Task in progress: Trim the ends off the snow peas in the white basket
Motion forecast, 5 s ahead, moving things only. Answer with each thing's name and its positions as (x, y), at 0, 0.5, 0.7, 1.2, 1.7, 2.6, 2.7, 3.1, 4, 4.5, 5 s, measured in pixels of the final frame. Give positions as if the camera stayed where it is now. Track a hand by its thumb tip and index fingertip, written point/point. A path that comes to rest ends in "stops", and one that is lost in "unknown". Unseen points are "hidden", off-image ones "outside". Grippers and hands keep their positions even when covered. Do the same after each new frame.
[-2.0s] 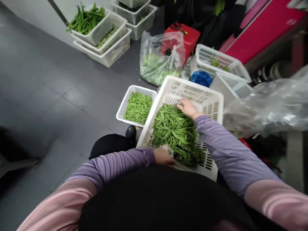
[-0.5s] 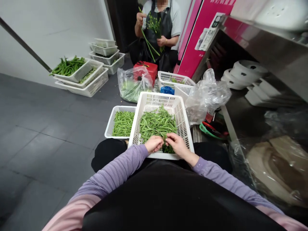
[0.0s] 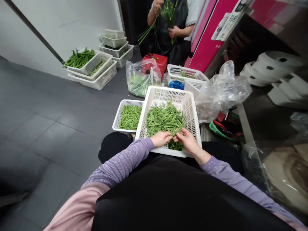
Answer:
handful of snow peas: (174, 133) (166, 128) (183, 118) (178, 127) (174, 136) (173, 139) (173, 138) (185, 122) (172, 133) (177, 140) (170, 140)
left hand: (171, 136)/(170, 139) (163, 127)/(163, 130) (158, 139)/(156, 141) (160, 146)/(162, 146) (169, 138)/(168, 141) (167, 143)/(166, 144) (167, 139)/(167, 142) (164, 144)/(167, 145) (168, 138)/(167, 139) (159, 136)/(162, 132) (166, 141)/(165, 143)
right hand: (177, 132)/(176, 131) (165, 128)/(164, 130) (177, 118)/(175, 119) (165, 136)/(165, 137) (172, 131)/(171, 133) (170, 141)/(170, 144) (169, 140)/(169, 141) (180, 123)/(179, 123) (169, 129)/(173, 132) (174, 138)/(174, 140) (167, 143)/(169, 142)

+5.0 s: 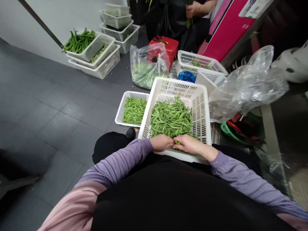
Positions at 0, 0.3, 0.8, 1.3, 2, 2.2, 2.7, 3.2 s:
handful of snow peas: (177, 142) (190, 122) (179, 122) (189, 122) (184, 130) (182, 132) (186, 143) (178, 142)
left hand: (172, 143)/(171, 146) (168, 143)/(170, 144) (168, 137)/(170, 139) (172, 135)/(172, 133) (176, 134)/(175, 133) (177, 137)/(175, 138) (161, 129)/(162, 125) (172, 143)/(171, 147)
right hand: (173, 146)/(176, 146) (190, 115)/(187, 118) (176, 123)/(176, 123) (184, 122)/(184, 122) (181, 125)/(184, 127) (178, 128)/(182, 130) (180, 139)/(181, 140) (173, 147)/(173, 146)

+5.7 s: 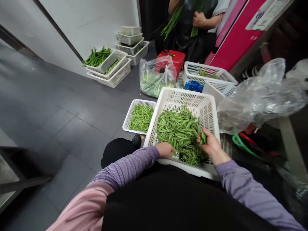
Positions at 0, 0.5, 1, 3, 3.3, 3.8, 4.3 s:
handful of snow peas: (203, 137) hidden hidden hidden (188, 145) (185, 148) (191, 142)
left hand: (173, 151)/(172, 153) (175, 149)/(175, 150) (175, 152)/(178, 156) (170, 143)/(170, 145) (180, 145)/(180, 149) (176, 146)/(175, 152) (181, 148)/(181, 153)
right hand: (198, 128)/(198, 133) (183, 141)/(178, 139) unknown

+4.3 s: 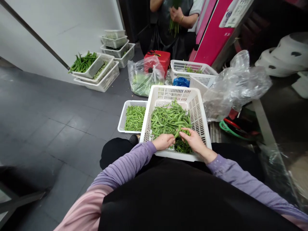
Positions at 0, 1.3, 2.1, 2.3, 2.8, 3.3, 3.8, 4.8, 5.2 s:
handful of snow peas: (182, 133) hidden (181, 132) (189, 129) (176, 141) (184, 126) (185, 132) (187, 148) (178, 146)
left hand: (174, 139)/(175, 144) (170, 148)/(166, 150) (170, 144)/(170, 148) (170, 143)/(170, 142) (173, 143)/(170, 146) (168, 147)/(174, 144) (172, 142)/(173, 144) (172, 143)/(174, 135) (176, 148)/(172, 150)
right hand: (181, 131)/(180, 129) (179, 133)/(177, 133) (175, 133)/(177, 131) (183, 126)/(185, 124) (176, 142)/(174, 142) (183, 129)/(183, 128) (183, 133)/(184, 133) (180, 144)/(180, 144) (175, 154)/(176, 150)

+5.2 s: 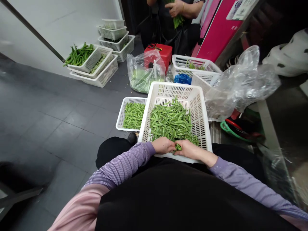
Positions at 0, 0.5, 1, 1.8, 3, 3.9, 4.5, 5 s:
handful of snow peas: (178, 147) (182, 145) (186, 143) (191, 154) (200, 125) (186, 128) (178, 137) (186, 133)
left hand: (175, 149)/(171, 151) (167, 144)/(170, 142) (176, 143)/(173, 144) (160, 130)/(161, 128) (163, 145)/(168, 143) (172, 136)/(175, 137) (171, 138)/(172, 141) (173, 142)/(175, 144)
right hand: (175, 155)/(175, 151) (177, 134)/(178, 133) (178, 137)/(182, 139) (183, 148)/(184, 146) (193, 120)/(193, 120) (180, 130)/(182, 128) (172, 138)/(175, 136) (180, 132)/(182, 131)

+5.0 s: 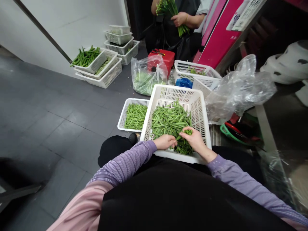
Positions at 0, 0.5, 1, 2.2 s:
handful of snow peas: (187, 133) (185, 142) hidden (184, 138)
left hand: (174, 141)/(175, 143) (174, 139)/(174, 144) (168, 146)/(172, 145) (174, 139)/(174, 141)
right hand: (181, 132)/(183, 131) (181, 133)/(180, 135) (180, 131)/(179, 131) (179, 140)/(177, 138)

